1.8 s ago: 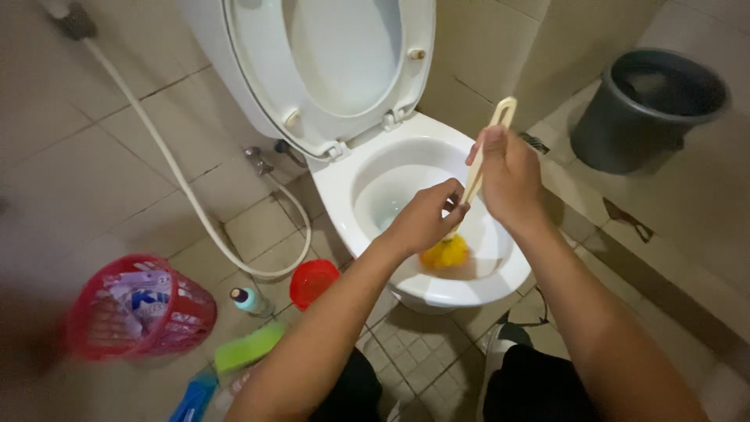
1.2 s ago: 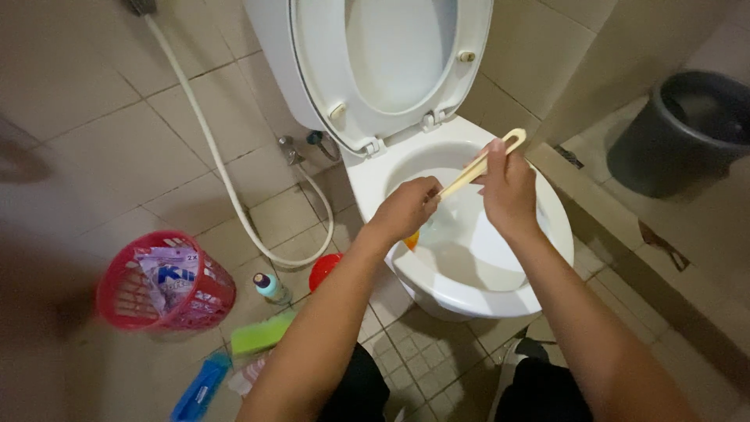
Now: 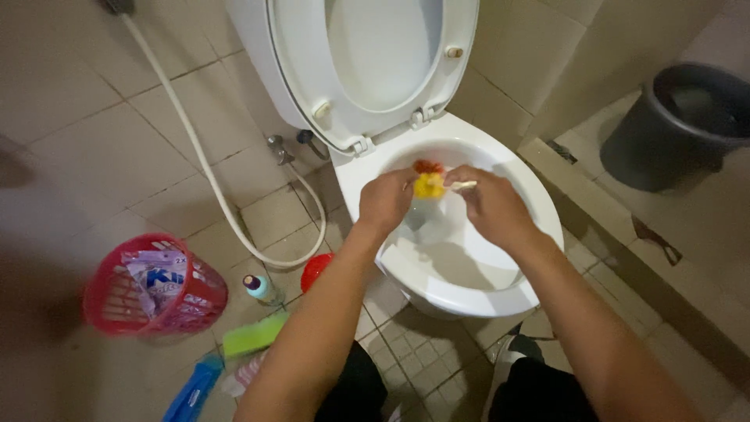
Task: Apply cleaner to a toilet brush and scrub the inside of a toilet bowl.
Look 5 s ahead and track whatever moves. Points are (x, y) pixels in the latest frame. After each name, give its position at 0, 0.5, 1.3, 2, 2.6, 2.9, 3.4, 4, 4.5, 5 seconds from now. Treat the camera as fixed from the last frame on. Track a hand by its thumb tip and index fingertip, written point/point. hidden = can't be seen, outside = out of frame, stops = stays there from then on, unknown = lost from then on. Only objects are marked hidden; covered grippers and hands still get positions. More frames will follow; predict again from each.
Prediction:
toilet brush with cream handle and yellow-red head: (445, 184) (470, 176) (521, 197) (559, 200) (577, 203) (550, 200) (473, 196) (423, 197) (420, 175) (417, 182)
left hand: (410, 185)/(415, 176) (424, 195)/(429, 183) (507, 229)/(520, 206) (533, 230)/(548, 195) (542, 235)/(552, 205) (525, 232)/(529, 208) (466, 219)/(455, 207) (419, 214)/(416, 199) (416, 191)/(415, 171) (409, 187)/(410, 170)
right hand: (463, 196)/(449, 184) (501, 196)/(479, 177) (546, 200)/(553, 189) (594, 181)/(612, 162) (607, 179)/(625, 157) (577, 173)/(593, 151) (481, 165)/(495, 144) (425, 176)/(434, 177) (426, 161)/(430, 161) (432, 190)/(422, 173)

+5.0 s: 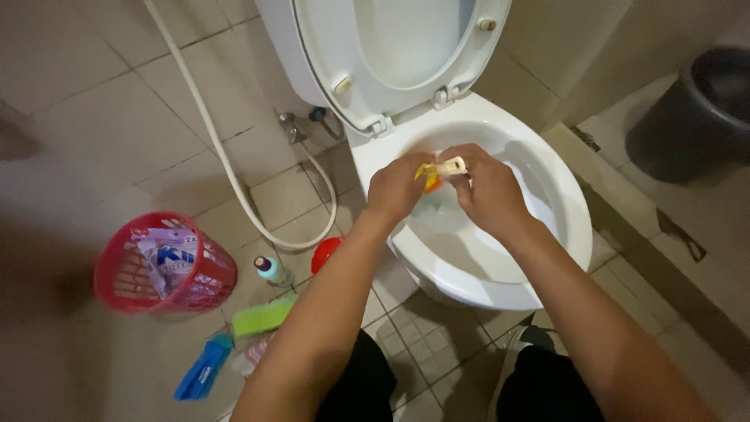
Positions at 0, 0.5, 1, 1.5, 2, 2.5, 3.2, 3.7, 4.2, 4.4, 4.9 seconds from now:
toilet brush with cream handle and yellow-red head: (437, 170) (468, 155) (494, 172) (520, 186) (582, 191) (622, 209) (602, 200) (570, 193) (516, 185) (482, 185) (491, 180)
left hand: (428, 175)/(429, 157) (430, 180)/(430, 162) (443, 191)/(445, 173) (468, 201)/(474, 186) (558, 237)/(568, 186) (602, 220)/(593, 201) (581, 213)/(571, 207) (557, 210)/(546, 201) (511, 202)/(499, 194) (475, 201)/(468, 192) (491, 202)/(481, 191)
right hand: (453, 180)/(445, 161) (483, 162)/(475, 148) (517, 169)/(514, 154) (551, 186)/(544, 170) (618, 191)/(629, 171) (661, 205)/(687, 165) (654, 163)/(656, 163) (606, 139)/(611, 140) (539, 130)/(545, 128) (494, 149)/(503, 143) (508, 123)/(515, 124)

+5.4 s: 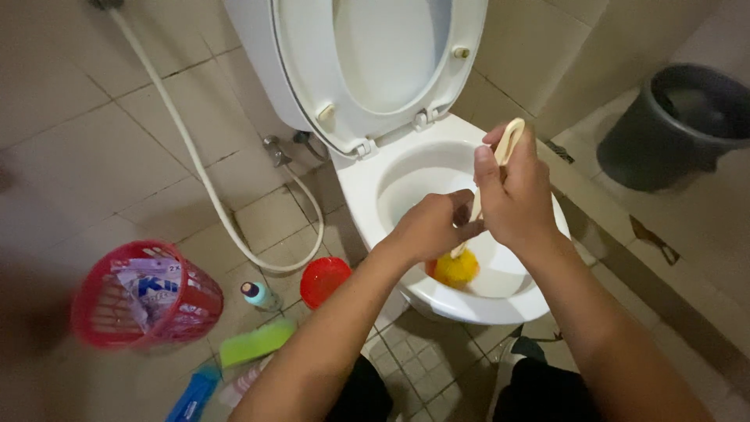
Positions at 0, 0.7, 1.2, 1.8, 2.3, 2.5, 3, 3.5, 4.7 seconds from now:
toilet brush with cream handle and yellow-red head: (479, 205) (492, 196) (504, 198) (473, 195) (444, 192) (431, 201) (432, 192) (435, 207) (441, 204)
left hand: (484, 230)/(464, 224) (483, 233)/(484, 206) (478, 227)/(479, 197) (445, 218)/(446, 196) (419, 210)/(419, 186) (416, 209)/(418, 186) (424, 212)/(425, 193) (419, 216)/(424, 192) (430, 214)/(430, 193)
right hand: (481, 149)/(491, 142) (495, 162)/(507, 159) (521, 195)/(524, 181) (508, 201)/(495, 185) (473, 197)/(451, 182) (463, 215)/(440, 205) (456, 198)/(436, 185) (454, 206)/(440, 189) (444, 187)/(438, 172)

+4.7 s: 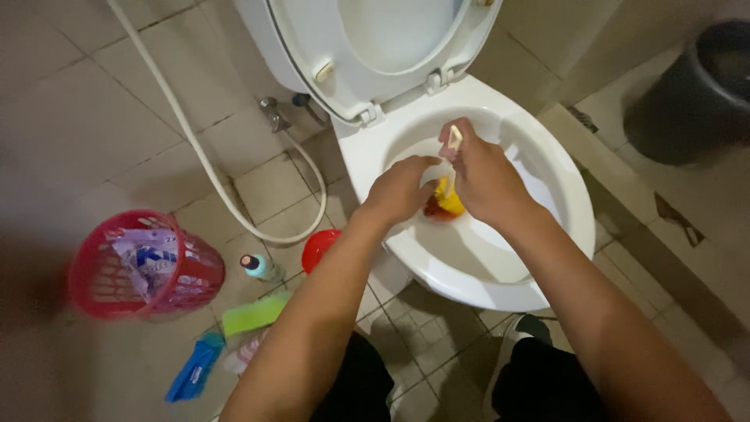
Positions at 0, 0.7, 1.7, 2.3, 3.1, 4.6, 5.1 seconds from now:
toilet brush with cream handle and yellow-red head: (449, 176) (440, 163) (493, 179) (479, 191) (494, 189) (580, 229) (523, 192)
left hand: (436, 185)/(438, 161) (423, 180)/(424, 158) (473, 204)/(473, 178) (470, 205)/(469, 181) (485, 203)/(476, 202) (562, 245)/(558, 234) (498, 214)/(493, 203)
right hand: (454, 157)/(448, 139) (443, 132)/(446, 120) (508, 145)/(518, 138) (494, 171)/(501, 164) (513, 167)/(519, 162) (707, 167)/(689, 170) (611, 120)/(590, 131)

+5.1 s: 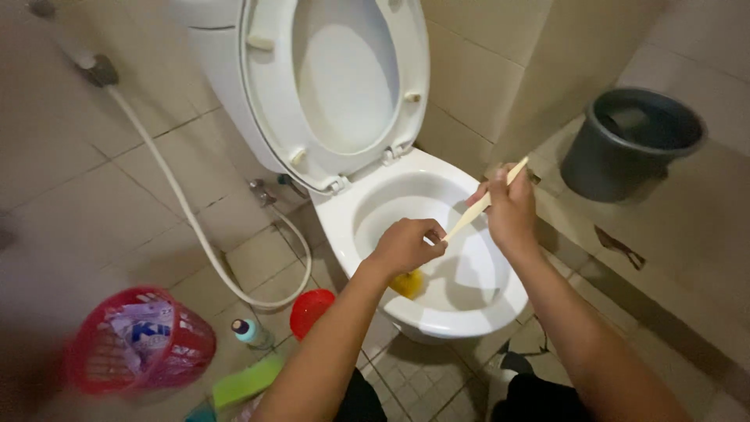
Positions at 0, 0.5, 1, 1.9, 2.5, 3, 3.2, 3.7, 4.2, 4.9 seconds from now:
toilet brush with cream handle and yellow-red head: (457, 227) (422, 208) (400, 205) (396, 214) (409, 199) (432, 197) (430, 216) (448, 209) (448, 215) (443, 219)
left hand: (443, 248)/(439, 240) (409, 234)/(411, 217) (394, 223)/(392, 215) (394, 219)/(391, 215) (395, 225)/(395, 206) (405, 227)/(410, 213) (411, 225)/(416, 213) (423, 237)/(431, 216) (439, 234)/(442, 214) (431, 234)/(435, 213)
right hand: (502, 168)/(493, 176) (448, 158)/(447, 164) (414, 168)/(419, 173) (392, 203)/(393, 200) (414, 191)/(411, 184) (436, 181)/(440, 178) (439, 196)/(441, 194) (457, 190)/(460, 190) (458, 192)/(461, 188) (453, 199)/(457, 194)

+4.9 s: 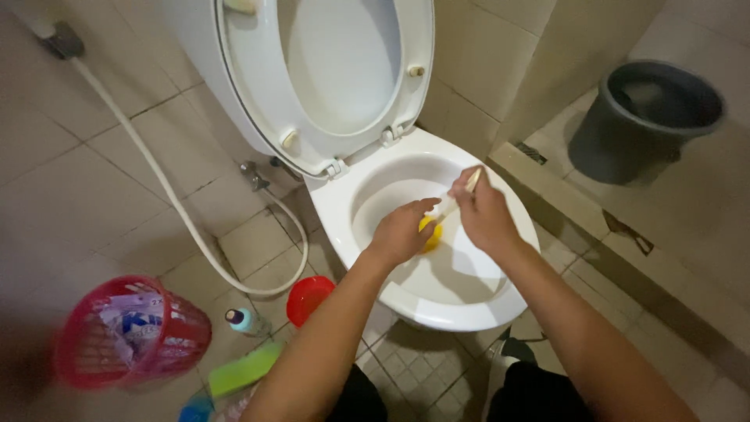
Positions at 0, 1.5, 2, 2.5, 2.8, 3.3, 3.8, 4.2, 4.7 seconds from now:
toilet brush with cream handle and yellow-red head: (448, 209) (427, 207) (448, 215) (511, 206) (540, 211) (547, 217) (537, 224) (519, 220) (497, 220)
left hand: (434, 225)/(438, 202) (414, 224)/(417, 198) (443, 226)/(445, 203) (484, 241)/(490, 210) (516, 236)/(521, 214) (525, 241)/(526, 219) (518, 270)/(514, 222) (504, 270)/(501, 222) (490, 250)/(476, 236)
right hand: (459, 187)/(462, 181) (431, 173)/(436, 171) (449, 189)/(456, 186) (547, 173)/(548, 175) (577, 174)/(577, 176) (588, 180)/(587, 180) (579, 186)/(577, 185) (543, 181)/(545, 178) (515, 174)/(520, 178)

